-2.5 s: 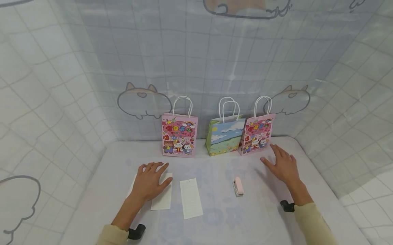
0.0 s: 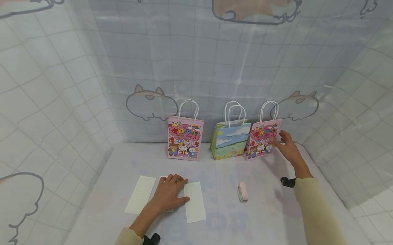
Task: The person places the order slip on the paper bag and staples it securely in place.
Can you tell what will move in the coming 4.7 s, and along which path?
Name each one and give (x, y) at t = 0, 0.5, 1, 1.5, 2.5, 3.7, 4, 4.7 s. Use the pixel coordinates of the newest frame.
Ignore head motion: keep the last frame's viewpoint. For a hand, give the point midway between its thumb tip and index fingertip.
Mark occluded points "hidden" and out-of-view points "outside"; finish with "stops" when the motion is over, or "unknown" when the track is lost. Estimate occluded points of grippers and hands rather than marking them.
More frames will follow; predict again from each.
pink cartoon paper bag: (263, 140) (263, 140) (263, 139) (265, 141) (266, 144) (268, 146) (269, 148) (267, 151)
right hand: (274, 135) (273, 133) (272, 133) (273, 134) (278, 140) (283, 143) stops

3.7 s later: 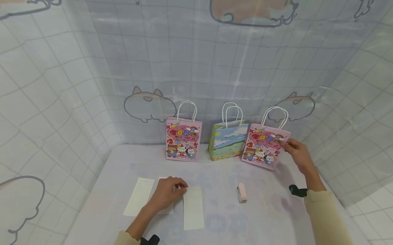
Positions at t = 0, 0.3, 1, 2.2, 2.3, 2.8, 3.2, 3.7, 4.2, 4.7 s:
pink cartoon paper bag: (265, 146) (266, 147) (265, 151) (251, 155) (250, 155) (243, 156) (236, 161) (228, 165) (221, 169) (215, 172)
white order slip: (193, 207) (193, 206) (191, 202) (195, 198) (195, 197) (197, 195) (198, 194) (200, 194) stops
right hand: (279, 143) (280, 144) (279, 146) (265, 149) (263, 149) (257, 150) (249, 154) (242, 159) (235, 163) (229, 166)

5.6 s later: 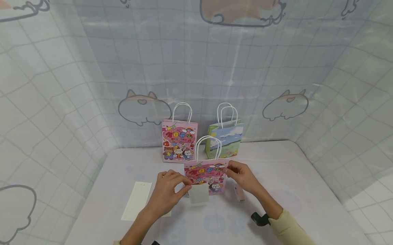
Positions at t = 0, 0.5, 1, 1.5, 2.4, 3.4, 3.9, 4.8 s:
white order slip: (199, 194) (199, 191) (201, 183) (202, 175) stops
left hand: (186, 189) (187, 186) (189, 180) (190, 169) (191, 163) stops
right hand: (220, 173) (218, 173) (217, 171) (217, 172) (218, 173) (217, 170) (211, 164) (210, 163)

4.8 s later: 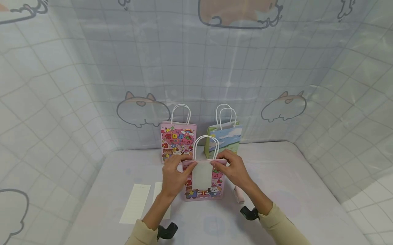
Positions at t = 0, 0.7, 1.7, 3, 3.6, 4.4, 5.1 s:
right hand: (209, 164) (209, 164) (219, 170) (233, 191) (232, 196) (236, 199) (243, 198)

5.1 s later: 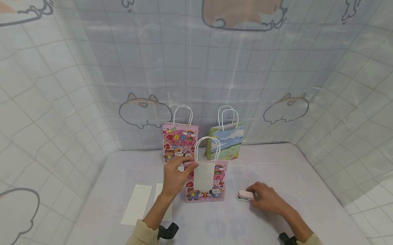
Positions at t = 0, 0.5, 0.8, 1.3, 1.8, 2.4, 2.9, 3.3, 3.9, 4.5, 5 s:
small pink stapler: (246, 195) (246, 196) (245, 196) (246, 197) (245, 199) (245, 195) (244, 181) (240, 168) (235, 153) (226, 146) (217, 146)
right hand: (245, 200) (244, 199) (242, 196) (243, 198) (243, 201) (243, 196) (240, 183) (235, 169) (229, 153) (219, 147) (211, 146)

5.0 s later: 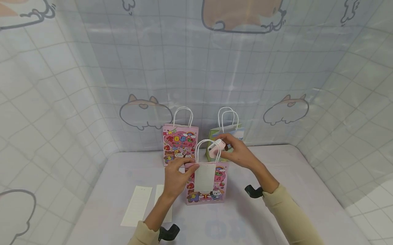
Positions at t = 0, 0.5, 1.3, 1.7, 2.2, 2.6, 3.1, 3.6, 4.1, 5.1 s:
small pink stapler: (216, 148) (213, 151) (207, 156) (206, 158) (207, 159) (206, 159) stops
right hand: (211, 147) (206, 150) (198, 158) (198, 160) (198, 161) (197, 162) (197, 162) (196, 162) (196, 162) (199, 167)

